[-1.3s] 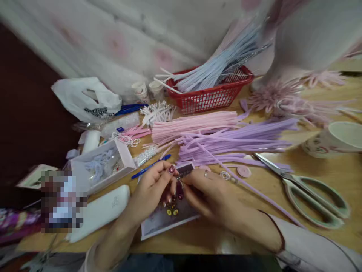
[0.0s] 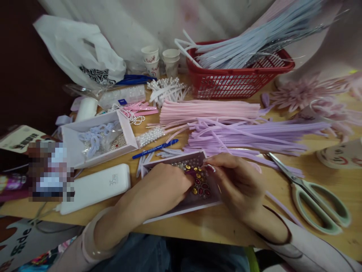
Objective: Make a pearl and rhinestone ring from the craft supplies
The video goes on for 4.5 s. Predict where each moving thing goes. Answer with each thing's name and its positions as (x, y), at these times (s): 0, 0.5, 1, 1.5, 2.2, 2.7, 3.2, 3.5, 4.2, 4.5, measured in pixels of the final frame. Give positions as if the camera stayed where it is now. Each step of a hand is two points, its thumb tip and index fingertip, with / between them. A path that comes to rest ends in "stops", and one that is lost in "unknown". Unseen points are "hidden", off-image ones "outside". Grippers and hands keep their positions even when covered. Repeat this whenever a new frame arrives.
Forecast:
left hand: (183, 186)/(183, 192) (182, 178)/(186, 181) (180, 182)/(186, 186) (182, 184)/(187, 189) (185, 187)/(189, 194) (186, 167)/(186, 173) (188, 160)/(184, 178) (193, 161)/(186, 181) (196, 160)/(187, 178) (194, 159)/(188, 177)
right hand: (211, 168)/(206, 165) (210, 168)/(205, 165) (209, 169)/(203, 167) (207, 169)/(201, 168) (208, 170)/(201, 171) (207, 171)/(200, 169) (202, 171)/(199, 172) (205, 172)/(199, 173) (204, 175)/(198, 176) (204, 174)/(198, 177)

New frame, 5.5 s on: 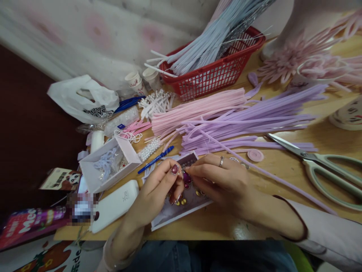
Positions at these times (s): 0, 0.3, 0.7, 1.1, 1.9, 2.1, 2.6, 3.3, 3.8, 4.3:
left hand: (178, 165)/(180, 180) (178, 164)/(180, 178) (180, 164)/(181, 177) (178, 164)/(180, 180) (178, 166)/(180, 177) (179, 165)/(179, 173) (177, 168)/(181, 172) (164, 164)/(169, 169) (165, 174)/(168, 179) (166, 178)/(170, 182)
right hand: (192, 175)/(188, 181) (192, 175)/(188, 182) (193, 175)/(186, 178) (195, 175)/(187, 175) (194, 177)/(185, 174) (192, 175)/(184, 171) (190, 172)/(184, 172) (187, 177)/(180, 170) (189, 199)/(181, 184) (199, 186)/(183, 168)

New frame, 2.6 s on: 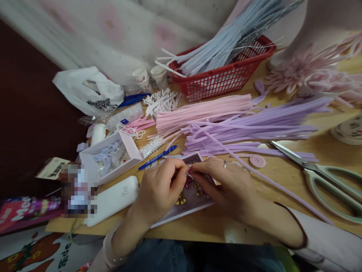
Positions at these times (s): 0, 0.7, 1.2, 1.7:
left hand: (181, 167)/(185, 171) (169, 162)/(173, 167) (169, 172)/(173, 177) (170, 176)/(174, 180)
right hand: (194, 172)/(188, 171) (191, 177)/(185, 169) (194, 198)/(184, 183) (204, 186)/(188, 167)

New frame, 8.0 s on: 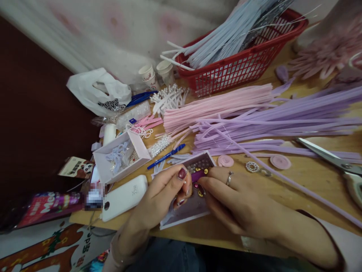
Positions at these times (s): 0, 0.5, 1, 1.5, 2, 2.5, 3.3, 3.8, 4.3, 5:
left hand: (185, 168)/(185, 192) (187, 169)/(185, 194) (186, 169)/(188, 190) (186, 173)/(184, 195) (188, 176)/(185, 199) (186, 170)/(185, 191) (173, 192)/(179, 197) (174, 203)/(176, 212) unknown
right hand: (209, 190)/(199, 193) (207, 192)/(199, 195) (207, 193)/(200, 198) (206, 192)/(205, 203) (205, 193)/(203, 200) (202, 192)/(196, 195) (205, 190)/(196, 190) (207, 190)/(195, 187) (205, 190)/(195, 191) (208, 189)/(197, 193)

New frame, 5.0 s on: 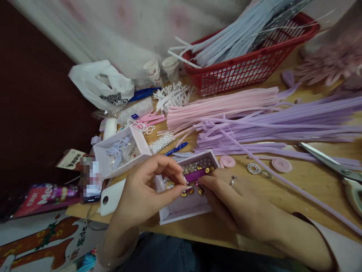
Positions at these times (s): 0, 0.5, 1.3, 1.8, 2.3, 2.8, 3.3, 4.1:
shallow white box of rhinestones and beads: (187, 188) (187, 188) (187, 188) (187, 188) (187, 188) (187, 188) (187, 188) (195, 186)
small pearl bead: (187, 184) (191, 183) (186, 180) (192, 186) (192, 185) (196, 184) hidden hidden
left hand: (182, 182)/(181, 173) (186, 180)/(178, 161) (185, 178)/(186, 179) (194, 189)/(189, 185) (196, 192)/(190, 184) (194, 186)/(196, 181) (186, 176)/(194, 178) (201, 186)/(207, 194)
right hand: (211, 187)/(200, 191) (211, 187)/(197, 188) (215, 187)/(201, 194) (210, 187)/(200, 193) (211, 188)/(201, 193) (212, 188)/(200, 190) (221, 177)/(213, 177) (221, 169)/(216, 168)

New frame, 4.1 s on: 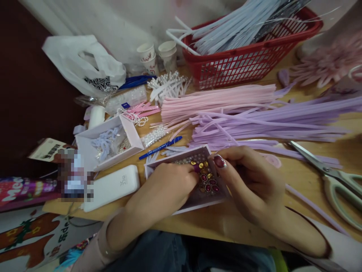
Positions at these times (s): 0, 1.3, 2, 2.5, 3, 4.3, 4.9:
left hand: (194, 181)/(200, 189) (189, 154)/(182, 177) (193, 158)/(186, 177) (204, 167)/(190, 176) (193, 158)/(190, 174) (200, 187)/(208, 196) (209, 185)/(220, 200)
right hand: (218, 164)/(213, 163) (209, 177)/(202, 186) (207, 179)/(198, 180) (205, 178)/(197, 175) (210, 177)/(203, 177) (227, 158)/(222, 165) (225, 161)/(218, 166)

